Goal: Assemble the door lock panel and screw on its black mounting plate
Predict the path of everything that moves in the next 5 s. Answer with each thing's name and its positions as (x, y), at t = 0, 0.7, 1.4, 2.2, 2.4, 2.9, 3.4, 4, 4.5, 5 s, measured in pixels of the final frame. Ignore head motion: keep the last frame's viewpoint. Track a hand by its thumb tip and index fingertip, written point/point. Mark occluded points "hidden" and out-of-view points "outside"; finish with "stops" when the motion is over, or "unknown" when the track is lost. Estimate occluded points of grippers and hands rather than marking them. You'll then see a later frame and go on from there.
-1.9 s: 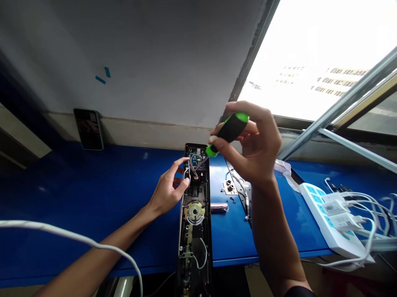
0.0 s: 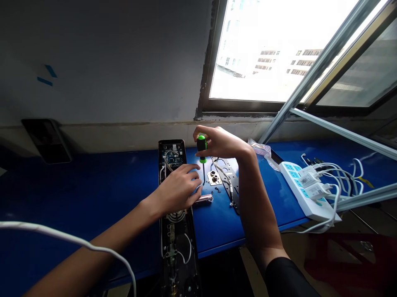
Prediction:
green and black screwdriver: (202, 151) (208, 145) (200, 127) (195, 127) (190, 131) (191, 132) (187, 131) (171, 143) (184, 144) (180, 147)
small black screw: (205, 182) (206, 181) (178, 178) (174, 178) (174, 180) (174, 179) (174, 179) (174, 180) hidden hidden
left hand: (202, 188)/(201, 187) (199, 183)/(203, 180) (181, 181)/(182, 177) (180, 181)/(175, 180) (181, 182)/(175, 183) (180, 180)/(177, 181) (182, 181)/(177, 181) (182, 182)/(178, 182) (188, 191)/(181, 162) (188, 189)/(180, 165)
right hand: (197, 155)/(196, 142) (202, 146)/(201, 133) (192, 120)/(201, 100) (186, 130)/(195, 95) (182, 136)/(189, 102) (183, 139)/(184, 100) (179, 142)/(185, 106) (164, 156)/(159, 118) (180, 156)/(178, 126) (177, 157)/(172, 133)

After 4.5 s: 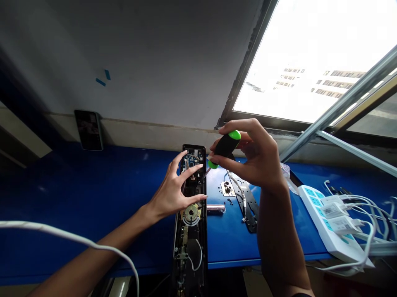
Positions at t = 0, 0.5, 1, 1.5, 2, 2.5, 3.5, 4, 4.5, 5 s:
green and black screwdriver: (221, 152) (215, 154) (209, 156) (205, 158) (206, 156) (206, 155) (208, 153) (208, 151) (209, 152) (209, 154)
left hand: (205, 196)/(202, 167) (205, 194)/(200, 169) (205, 192)/(200, 168) (204, 190)/(198, 167) (203, 188)/(198, 168) (202, 187)/(198, 168) (201, 186)/(198, 169) stops
right hand: (213, 162)/(220, 135) (209, 162)/(211, 141) (202, 167)/(198, 145) (203, 163)/(192, 146) (210, 152)/(198, 138) (214, 147)/(196, 132) (211, 149)/(202, 133) (214, 149)/(201, 126) (209, 150)/(202, 135) (205, 157)/(200, 140)

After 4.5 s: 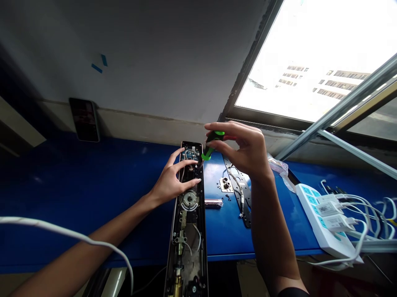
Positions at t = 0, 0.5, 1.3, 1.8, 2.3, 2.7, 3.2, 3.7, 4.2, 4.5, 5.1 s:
green and black screwdriver: (210, 146) (210, 148) (217, 144) (234, 152) (223, 153) (235, 137) (233, 134) (228, 139) (252, 128) (240, 127) (231, 123)
small black screw: hidden hidden hidden hidden (221, 184) (211, 185) (199, 178) (200, 180) (210, 171) (205, 169) (202, 161)
left hand: (199, 180)/(197, 164) (198, 179)/(197, 164) (198, 181)/(199, 165) (200, 178)/(205, 164) (206, 185)/(211, 178) (197, 182)/(205, 175) (200, 180)/(201, 180) (200, 184)/(199, 184) (208, 176)/(208, 178) (204, 175)/(204, 174) (202, 169)/(203, 170)
right hand: (210, 144)/(204, 127) (206, 151)/(201, 133) (211, 150)/(211, 129) (227, 154)/(228, 141) (218, 155)/(218, 144) (229, 133)/(234, 116) (226, 128)/(236, 105) (220, 144)/(225, 109) (236, 141)/(265, 100) (223, 135)/(239, 102) (222, 137)/(237, 94)

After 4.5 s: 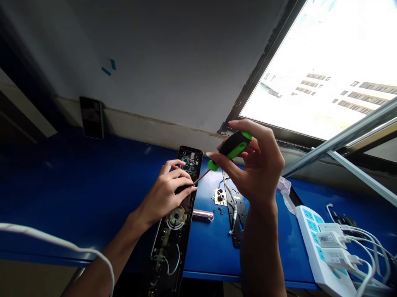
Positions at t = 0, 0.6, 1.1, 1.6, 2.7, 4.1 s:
green and black screwdriver: (227, 152) (220, 146) (206, 150) (204, 151) (207, 163) (207, 165)
small black screw: (192, 185) (191, 176) hidden hidden hidden hidden
left hand: (194, 187)/(194, 186) (193, 181)/(194, 181) (190, 182)/(194, 173) (189, 183)/(193, 169) (187, 187)/(192, 175) (186, 185)/(191, 174)
right hand: (210, 156)/(228, 127) (211, 156)/(225, 118) (203, 158)/(206, 129) (213, 154)/(205, 132) (208, 162)/(208, 147) (207, 161)/(204, 145)

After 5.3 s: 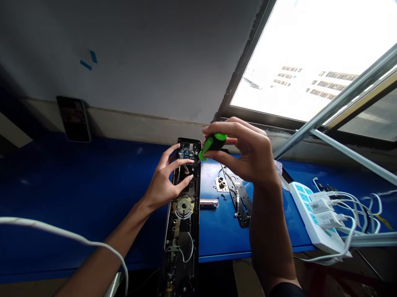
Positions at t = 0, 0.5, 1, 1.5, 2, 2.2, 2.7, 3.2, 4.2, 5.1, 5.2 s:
green and black screwdriver: (209, 147) (208, 145) (229, 154) (219, 157) (222, 152) (232, 139) (226, 128) (227, 128) (204, 140) (185, 152) (182, 152)
small black screw: hidden hidden hidden (218, 187) (215, 184) (218, 182) (187, 165) (188, 165) (180, 177) stops
left hand: (191, 174)/(194, 163) (191, 174)/(193, 163) (211, 182)/(215, 179) (210, 182)/(210, 182) (204, 176)/(211, 174) (189, 168)/(200, 163) (186, 175)/(187, 169) (187, 174)/(184, 175) (186, 181)/(186, 175) (174, 182)/(182, 173) (175, 182)/(182, 173)
right hand: (209, 151)/(203, 134) (203, 151)/(202, 133) (225, 157)/(225, 146) (216, 159)/(215, 149) (217, 155)/(218, 144) (226, 132)/(229, 121) (225, 117)/(236, 107) (226, 118)/(238, 106) (198, 153)/(208, 100) (177, 164)/(172, 131) (177, 164)/(172, 131)

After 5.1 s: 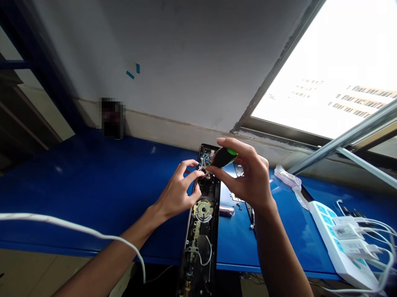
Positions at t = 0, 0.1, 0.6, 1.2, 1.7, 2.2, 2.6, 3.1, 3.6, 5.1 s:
green and black screwdriver: (221, 158) (219, 158) (241, 161) (246, 162) (241, 168) (246, 168) (250, 167) (244, 167) (237, 168) (225, 158)
left hand: (196, 184)/(205, 176) (196, 185)/(204, 177) (203, 184)/(206, 180) (206, 184)/(206, 184) (205, 183)/(204, 183) (205, 185)/(201, 186) (206, 186)/(202, 187) (205, 185)/(202, 187) (206, 187)/(205, 183) (197, 183)/(203, 176)
right hand: (210, 168)/(217, 140) (209, 168)/(217, 140) (228, 172)/(250, 139) (230, 174)/(258, 140) (226, 176)/(247, 140) (231, 178)/(261, 141) (234, 177)/(267, 140) (230, 176)/(259, 137) (230, 182)/(239, 143) (232, 160)/(224, 131)

